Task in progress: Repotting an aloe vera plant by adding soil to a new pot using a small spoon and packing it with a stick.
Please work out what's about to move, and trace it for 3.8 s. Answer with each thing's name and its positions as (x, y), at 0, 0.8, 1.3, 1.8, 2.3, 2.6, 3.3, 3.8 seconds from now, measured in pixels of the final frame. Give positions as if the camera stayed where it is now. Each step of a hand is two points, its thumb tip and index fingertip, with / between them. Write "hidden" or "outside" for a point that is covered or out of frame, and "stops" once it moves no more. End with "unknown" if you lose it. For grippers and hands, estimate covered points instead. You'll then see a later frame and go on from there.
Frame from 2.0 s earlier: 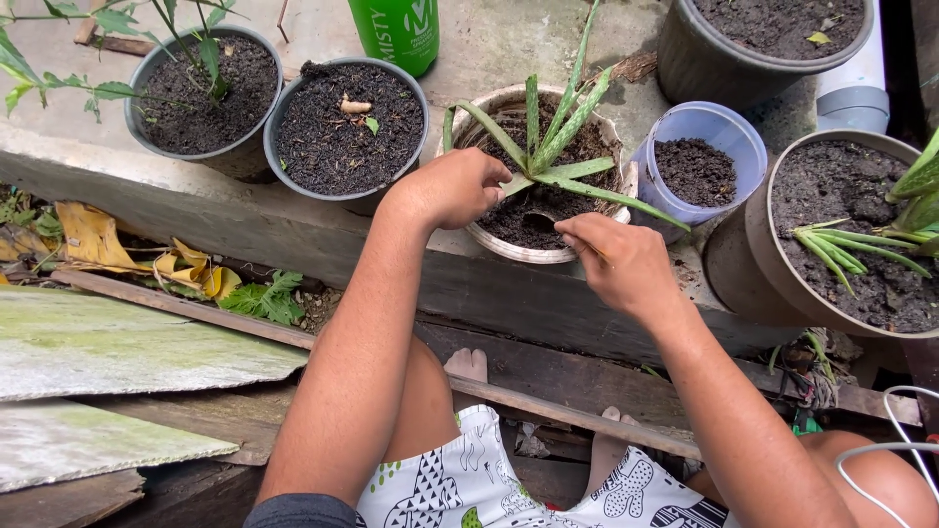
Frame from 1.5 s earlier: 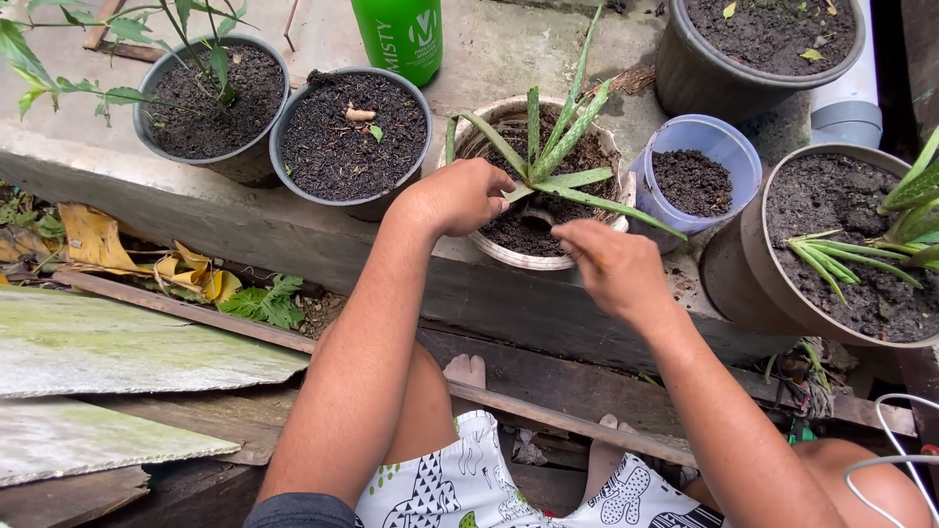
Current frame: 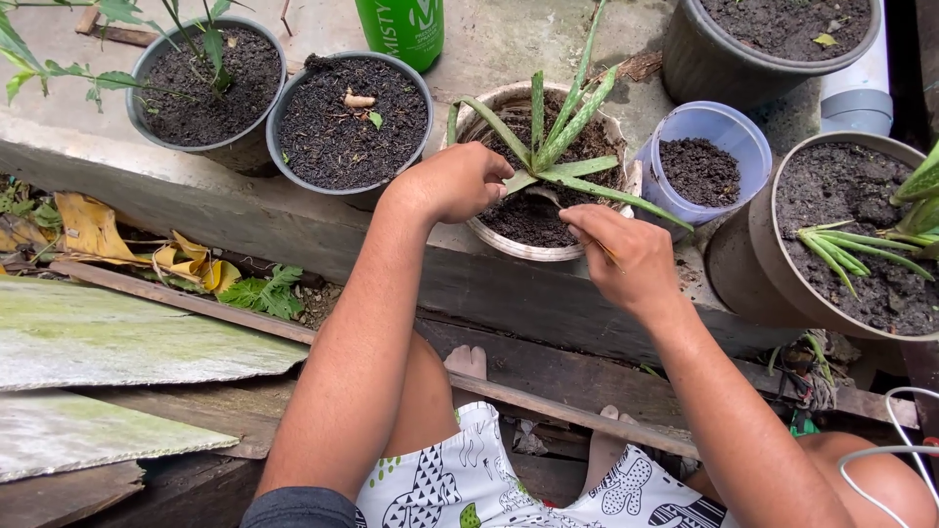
long gold metal spoon: (575, 223) (562, 237) (568, 236) (567, 231) (567, 233) (591, 217) (723, 193) hidden
left hand: (500, 189)/(508, 180) (500, 190)/(507, 183) (502, 192)/(509, 185) (503, 192)/(509, 183) (503, 193)/(511, 186) (516, 195)/(524, 185) (584, 252)/(590, 233) (570, 264)/(573, 238)
right hand: (574, 224)/(564, 223) (561, 234)/(552, 235) (566, 235)/(562, 234) (564, 232)/(558, 232) (565, 236)/(559, 236) (607, 222)/(594, 218) (723, 202)/(741, 163) (660, 211)/(625, 177)

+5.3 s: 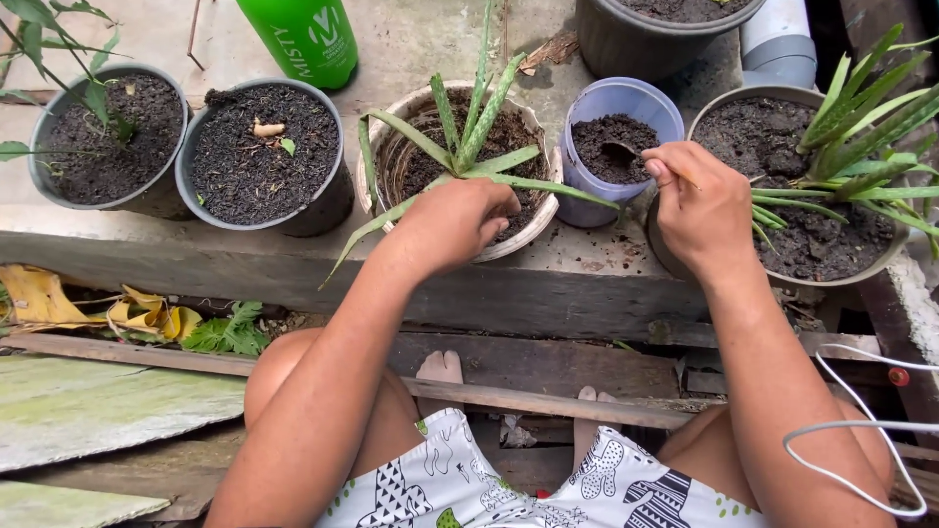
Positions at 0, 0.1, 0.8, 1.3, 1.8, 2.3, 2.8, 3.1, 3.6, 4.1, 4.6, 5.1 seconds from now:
long gold metal spoon: (654, 166) (653, 174) (667, 154) (692, 161) (699, 158) (717, 146) (524, 241) (530, 244) (521, 249) (522, 221) (561, 207) (549, 220)
left hand: (502, 222)/(506, 213) (495, 216)/(503, 212) (496, 217)/(509, 209) (491, 212)/(502, 207) (487, 211)/(498, 204) (478, 209)/(488, 195) (444, 211)/(457, 196) (442, 212)/(454, 198) (440, 214)/(453, 198) (442, 218)/(455, 204) (444, 212)/(455, 198) (446, 206)/(457, 193)
right hand: (652, 160)/(642, 160) (650, 169)/(639, 174) (680, 151)/(659, 146) (697, 145)/(674, 160) (708, 138)/(675, 166) (737, 129)/(700, 147) (521, 245)/(515, 240) (523, 242)/(517, 239) (514, 251)/(506, 247) (534, 229)/(522, 224) (566, 207)/(550, 209) (545, 218)/(532, 216)

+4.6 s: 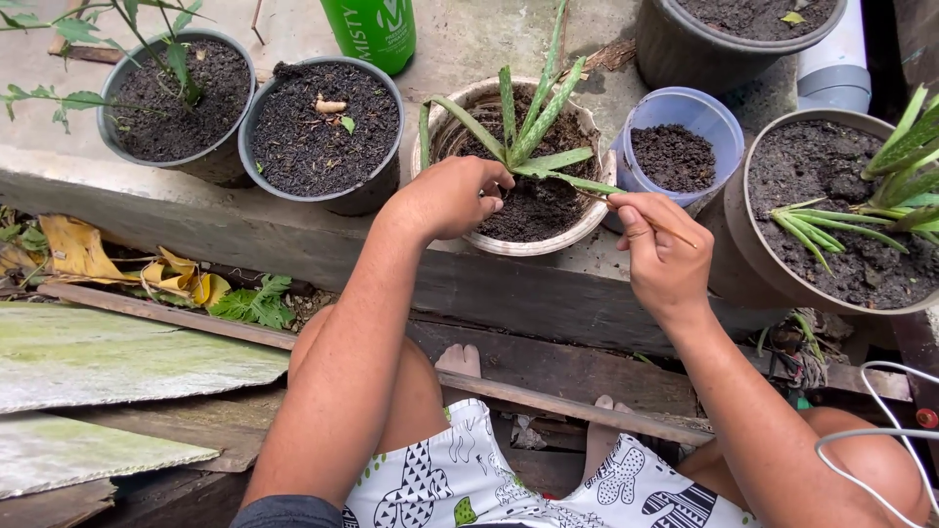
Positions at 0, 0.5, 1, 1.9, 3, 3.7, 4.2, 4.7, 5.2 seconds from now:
long gold metal spoon: (621, 205) (608, 217) (635, 200) (689, 220) (664, 210) (683, 195) (705, 183) (700, 205) (692, 220)
left hand: (497, 201)/(508, 189) (500, 194)/(510, 184) (502, 191)/(515, 179) (619, 159)/(629, 148) (619, 149)/(634, 149) (631, 140)/(636, 134) (661, 133)/(668, 122) (652, 144)/(668, 134) (647, 142)/(665, 132)
right hand: (626, 206)/(609, 206) (605, 215)/(591, 212) (646, 196)/(626, 191) (714, 246)/(676, 221) (660, 231)/(666, 214) (678, 216)/(689, 189) (699, 205)/(708, 175) (688, 232)/(702, 205) (682, 242)/(697, 217)

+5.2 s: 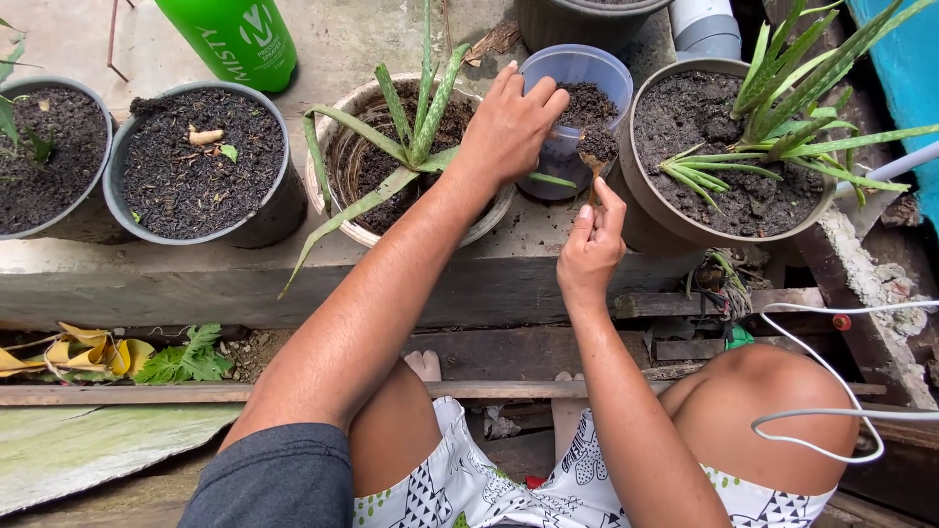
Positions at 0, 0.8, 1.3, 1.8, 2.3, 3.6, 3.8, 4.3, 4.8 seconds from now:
long gold metal spoon: (594, 185) (588, 194) (595, 226) (595, 229) (595, 236) (611, 198) (624, 211) (642, 191) (601, 149)
left hand: (540, 117)/(554, 104) (538, 151)/(535, 128) (541, 155)/(535, 128) (534, 150)/(531, 129) (532, 148)/(530, 131) (531, 141)/(530, 135) (529, 141)/(530, 133) (529, 148)/(530, 136) (525, 151)/(531, 135)
right hand: (590, 208)/(598, 181) (590, 185)/(586, 177) (592, 214)/(587, 212) (592, 209)/(584, 205) (590, 216)/(580, 210) (612, 187)/(610, 203) (625, 204)/(623, 218) (639, 167)/(631, 157) (611, 144)/(599, 134)

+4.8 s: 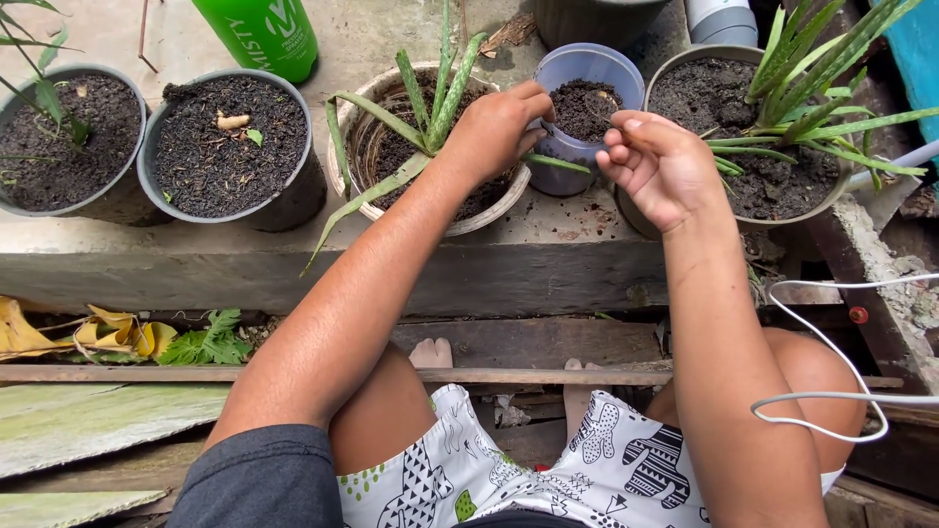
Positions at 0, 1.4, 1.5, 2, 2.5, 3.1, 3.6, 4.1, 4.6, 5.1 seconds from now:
long gold metal spoon: (616, 132) (643, 66) (645, 67) (573, 1) outside (621, 20) (663, 55) (664, 65) (670, 59) (683, 54)
left hand: (540, 136)/(546, 120) (536, 122)/(535, 106) (537, 122)/(535, 107) (511, 89)/(512, 80) (503, 99)/(502, 91) (517, 113)/(519, 104) (527, 125)/(525, 115) (539, 143)/(540, 135) (518, 144)/(518, 135) (525, 146)/(524, 140)
right hand: (626, 127)/(614, 117) (662, 40)/(630, 55) (659, 45)/(626, 55) outside outside (611, 23)/(608, 35) (662, 46)/(649, 61) (665, 63)/(645, 69) (668, 56)/(651, 67) (683, 49)/(668, 58)

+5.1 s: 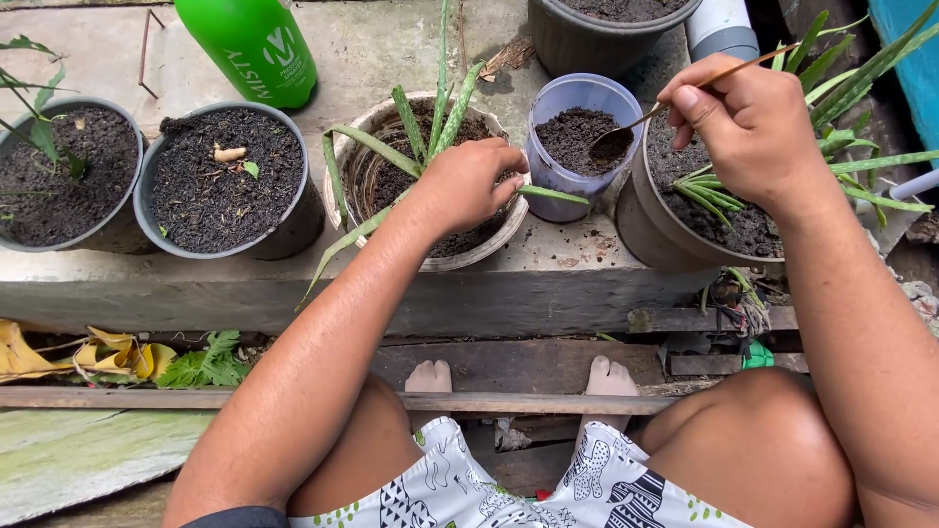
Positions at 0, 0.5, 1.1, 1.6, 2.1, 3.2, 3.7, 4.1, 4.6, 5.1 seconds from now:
long gold metal spoon: (682, 97) (678, 103) (637, 123) (629, 107) (646, 110) (502, 218) (512, 201) (516, 197) (516, 213) (522, 201)
left hand: (522, 182)/(521, 174) (519, 183)/(516, 179) (517, 185)/(517, 180) (496, 185)/(492, 181) (492, 198)/(491, 191) (433, 179)/(439, 167) (435, 179)/(441, 171) (432, 183)/(440, 175) (436, 188)/(444, 180) (449, 195)/(456, 187)
right hand: (682, 92)/(667, 101) (673, 98)/(657, 106) (633, 113)/(635, 121) (616, 113)/(612, 134) (647, 106)/(628, 119) (502, 207)/(496, 209) (518, 200)/(509, 204) (519, 199)/(509, 203) (515, 209)/(506, 217) (517, 203)/(511, 210)

